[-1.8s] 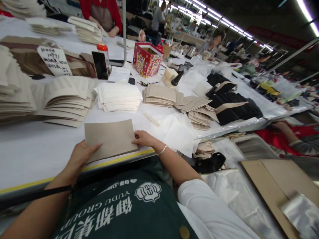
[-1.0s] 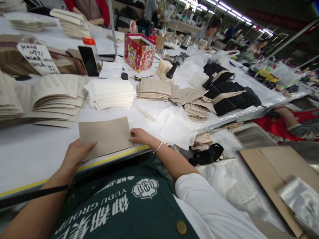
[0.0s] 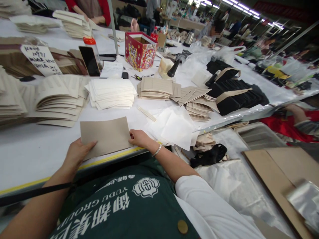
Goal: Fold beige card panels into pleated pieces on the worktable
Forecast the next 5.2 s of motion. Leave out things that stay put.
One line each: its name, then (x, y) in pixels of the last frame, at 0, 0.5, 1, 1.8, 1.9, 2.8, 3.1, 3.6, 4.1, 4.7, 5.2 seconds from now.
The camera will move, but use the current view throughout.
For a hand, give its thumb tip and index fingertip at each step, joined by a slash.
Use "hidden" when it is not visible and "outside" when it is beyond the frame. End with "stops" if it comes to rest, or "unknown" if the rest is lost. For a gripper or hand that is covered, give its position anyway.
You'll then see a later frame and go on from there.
right hand: (132, 140)/(131, 139) (131, 142)/(131, 141) (131, 142)/(131, 141) (130, 135)/(133, 137) (131, 134)/(133, 137) (131, 128)/(132, 130) (128, 127)/(131, 128) (125, 137)/(128, 140) (130, 135)/(128, 135) stops

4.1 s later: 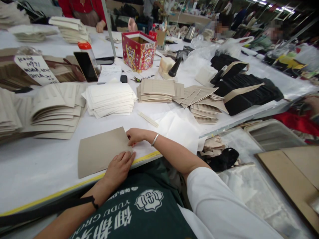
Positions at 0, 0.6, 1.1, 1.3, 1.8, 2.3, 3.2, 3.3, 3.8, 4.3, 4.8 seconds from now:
left hand: (126, 163)/(135, 154) (126, 162)/(134, 154) (126, 163)/(134, 155) (127, 162)/(133, 155) (129, 161)/(133, 154) (129, 155)/(129, 156) (132, 151)/(130, 150) (131, 151)/(130, 149) (131, 151)/(130, 150) (102, 169)/(109, 160) (106, 176)/(116, 165)
right hand: (131, 145)/(129, 145) (132, 144)/(129, 143) (132, 145)/(128, 145) (132, 145)/(128, 144) (132, 144)/(128, 142) (131, 137)/(128, 135) (128, 133)/(125, 131) (128, 132)/(125, 130) (129, 129)/(125, 129) (130, 143)/(126, 140) (130, 165)/(121, 161)

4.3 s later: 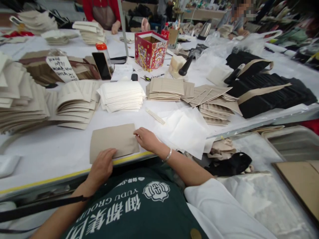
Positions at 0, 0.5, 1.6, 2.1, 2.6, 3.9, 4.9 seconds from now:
beige card panel: (114, 143) (113, 144) (107, 144) (110, 143) (109, 143) (113, 143) (114, 146)
left hand: (111, 157)/(118, 150) (114, 164)/(123, 155) (98, 164)/(103, 160) (109, 158)/(109, 154) (114, 154)/(115, 147) (107, 140)/(105, 138) (106, 138)/(106, 135)
right hand: (136, 136)/(133, 134) (136, 157)/(128, 153) (126, 156)/(122, 153) (121, 156)/(121, 152) (117, 151)/(114, 146) (122, 136)/(122, 135) (125, 133)/(122, 133)

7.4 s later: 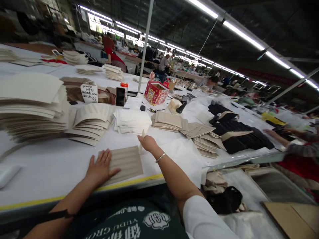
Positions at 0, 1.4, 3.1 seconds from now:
flat cream creasing stick: (142, 141) (113, 154) (154, 156)
left hand: (118, 169)/(111, 154) (102, 170)/(105, 159) (115, 181)/(126, 172)
right hand: (141, 136)/(142, 143) (111, 159)/(113, 160) (151, 155)/(150, 159)

